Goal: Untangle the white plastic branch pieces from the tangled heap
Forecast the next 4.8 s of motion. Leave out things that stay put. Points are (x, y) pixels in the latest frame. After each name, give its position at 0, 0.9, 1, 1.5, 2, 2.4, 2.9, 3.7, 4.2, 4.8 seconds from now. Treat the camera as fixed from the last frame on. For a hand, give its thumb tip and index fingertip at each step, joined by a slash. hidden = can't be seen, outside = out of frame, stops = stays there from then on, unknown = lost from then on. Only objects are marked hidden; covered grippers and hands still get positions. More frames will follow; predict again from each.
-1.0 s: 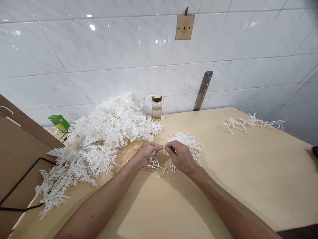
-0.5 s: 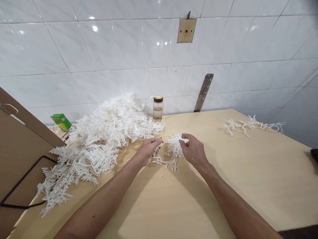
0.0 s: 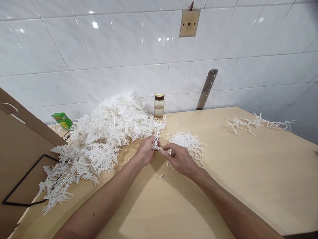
white plastic branch: (157, 144) (169, 149) (168, 151) (166, 150) (151, 141) (150, 144) (161, 147) stops
left hand: (157, 135)/(159, 140) (170, 142)/(166, 148) (170, 142)/(165, 148) (169, 143)/(166, 148) (153, 133)/(152, 137) (155, 130)/(151, 137) (168, 141)/(163, 145) (168, 142)/(163, 147) (168, 141)/(164, 147) (169, 143)/(163, 149)
right hand: (164, 152)/(163, 152) (171, 142)/(173, 147) (172, 141)/(174, 147) (173, 141)/(175, 146) (159, 213)/(153, 216) (177, 147)/(174, 145) (170, 145)/(170, 147) (171, 145)/(170, 148) (170, 147)/(172, 150) (172, 147)/(172, 146)

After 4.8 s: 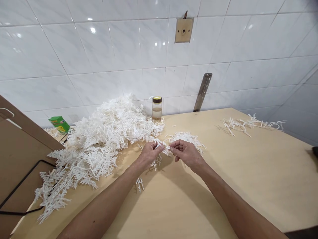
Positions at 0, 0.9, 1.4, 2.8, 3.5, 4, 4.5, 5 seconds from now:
right hand: (170, 148)/(171, 148) (179, 143)/(177, 142) (170, 150)/(170, 153) (178, 145)/(179, 146) (174, 151)/(172, 154) (172, 148)/(171, 151) (171, 151)/(171, 154) (180, 147)/(178, 149)

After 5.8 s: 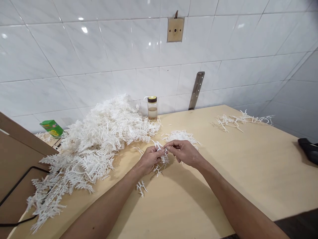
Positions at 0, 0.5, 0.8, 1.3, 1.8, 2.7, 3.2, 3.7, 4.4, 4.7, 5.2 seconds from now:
white plastic branch: (160, 155) (161, 155) (161, 155) (160, 154) (160, 154) (158, 151) (156, 150) (157, 152) (156, 149) stops
left hand: (169, 150)/(162, 155) (168, 150)/(161, 156) (169, 150)/(164, 156) (166, 147)/(162, 154) (167, 149)/(162, 155) (160, 140)/(158, 146) (159, 141)/(155, 147) (161, 144)/(160, 147) (161, 145)/(160, 140) (162, 145)/(161, 144) (163, 146)/(159, 149)
right hand: (168, 148)/(165, 150) (168, 149)/(165, 152) (175, 143)/(173, 146) (167, 148)/(165, 148) (168, 149)/(167, 152) (164, 151)/(167, 153) (165, 149)/(165, 143) (162, 150)/(162, 152) (165, 147)/(165, 152) (166, 146)/(164, 149) (165, 145)/(165, 147)

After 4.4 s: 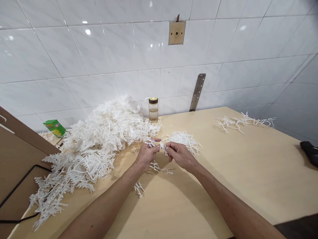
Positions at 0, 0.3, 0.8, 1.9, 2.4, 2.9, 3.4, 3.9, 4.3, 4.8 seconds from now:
left hand: (162, 146)/(161, 141) (163, 146)/(162, 145) (164, 146)/(159, 150) (161, 147)/(159, 149) (162, 148)/(161, 150) (160, 147)/(160, 149) (162, 148)/(162, 150) (162, 148)/(162, 151) (163, 148)/(163, 148) (162, 148)/(164, 149)
right hand: (166, 148)/(166, 153) (166, 147)/(165, 150) (166, 146)/(165, 148) (166, 148)/(166, 150) (169, 148)/(166, 151) (176, 142)/(175, 143) (168, 148)/(167, 150) (169, 149)/(167, 151) (170, 149)/(168, 151) (182, 140)/(179, 140)

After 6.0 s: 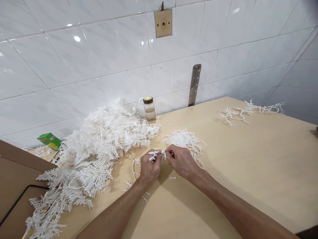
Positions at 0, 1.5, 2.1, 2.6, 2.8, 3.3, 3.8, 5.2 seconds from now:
left hand: (161, 154)/(163, 153) (166, 153)/(163, 160) (165, 154)/(163, 158) (165, 156)/(164, 156) (165, 157)/(166, 159) (168, 160)/(167, 158) (169, 160)/(167, 160) (167, 156)/(166, 158)
right hand: (170, 152)/(169, 155) (166, 154)/(166, 154) (167, 154)/(167, 157) (167, 155)/(172, 161) (167, 155)/(171, 159) (168, 158)/(174, 163) (169, 160)/(174, 165) (167, 156)/(167, 158)

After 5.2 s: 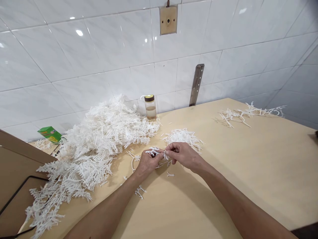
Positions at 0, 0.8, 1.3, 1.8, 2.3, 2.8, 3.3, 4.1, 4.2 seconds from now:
white plastic branch: (158, 155) (159, 155) (159, 156) (158, 155) (157, 154) (160, 157) (159, 157) (153, 155) (151, 154)
left hand: (166, 153)/(165, 155) (165, 155)/(165, 160) (167, 156)/(166, 160) (167, 154)/(165, 160) (164, 156)/(161, 161) (165, 157)/(163, 161) (167, 156)/(160, 162) (161, 147)/(162, 153) (157, 144)/(160, 148)
right hand: (166, 153)/(166, 155) (167, 155)/(167, 157) (168, 155)/(167, 158) (167, 155)/(167, 157) (168, 152)/(167, 155) (178, 145)/(175, 146) (168, 152)/(165, 157) (181, 138)/(182, 139) (177, 141)/(178, 144)

